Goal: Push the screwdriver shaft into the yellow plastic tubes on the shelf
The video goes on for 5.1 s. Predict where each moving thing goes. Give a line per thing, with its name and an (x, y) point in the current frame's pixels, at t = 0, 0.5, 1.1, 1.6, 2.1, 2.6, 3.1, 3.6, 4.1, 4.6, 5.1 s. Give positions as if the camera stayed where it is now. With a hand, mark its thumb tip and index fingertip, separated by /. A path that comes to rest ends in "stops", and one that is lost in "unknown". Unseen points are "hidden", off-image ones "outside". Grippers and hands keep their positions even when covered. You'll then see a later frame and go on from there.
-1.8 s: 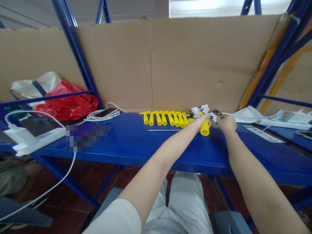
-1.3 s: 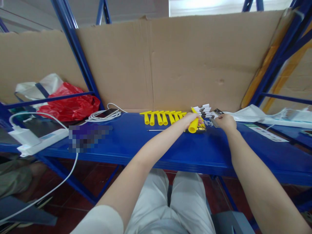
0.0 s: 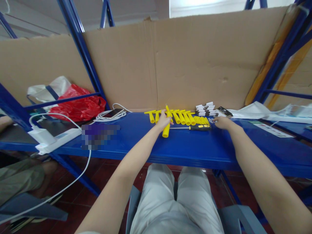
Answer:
black and yellow screwdriver: (191, 128) (190, 127) (197, 118) (205, 111) stops
right hand: (216, 123)/(210, 123) (197, 131)/(194, 128) (210, 115)/(206, 113) (221, 111)/(219, 109) (218, 113)/(216, 110) stops

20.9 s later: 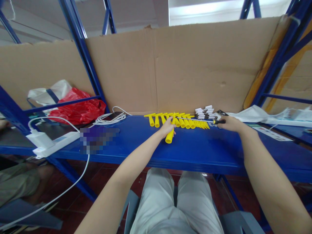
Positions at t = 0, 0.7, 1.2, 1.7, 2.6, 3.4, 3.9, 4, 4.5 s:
yellow plastic T-shaped tube: (171, 131) (171, 131) (171, 131) (174, 131) (179, 133) stops
black and yellow screwdriver: (204, 121) (204, 121) (205, 123) (198, 130) (193, 129) stops
left hand: (176, 125)/(173, 115) (176, 125)/(173, 115) (176, 125)/(173, 115) (178, 126)/(180, 114) (184, 130)/(190, 117) (185, 131)/(191, 117) stops
right hand: (217, 125)/(217, 124) (217, 125)/(216, 125) (218, 125)/(218, 124) (212, 131)/(212, 132) (189, 121)/(190, 123) (189, 121)/(193, 123) stops

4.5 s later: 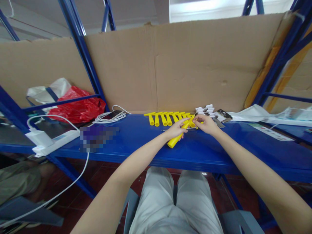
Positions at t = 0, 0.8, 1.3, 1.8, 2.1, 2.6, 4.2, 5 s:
yellow plastic T-shaped tube: (179, 134) (179, 134) (179, 133) (180, 133) (175, 128) (173, 127) (210, 122) (207, 121)
left hand: (186, 132)/(190, 117) (187, 132)/(190, 118) (187, 131)/(190, 117) (188, 131)/(191, 116) (183, 126)/(183, 113) (180, 123)/(178, 111) (217, 117)/(218, 116) (213, 119)/(213, 111)
right hand: (191, 121)/(193, 122) (193, 121)/(194, 123) (189, 119)/(193, 121) (190, 119)/(194, 120) (194, 121)/(196, 121) (216, 121)/(218, 124) (220, 125)/(218, 126) (221, 119)/(217, 119)

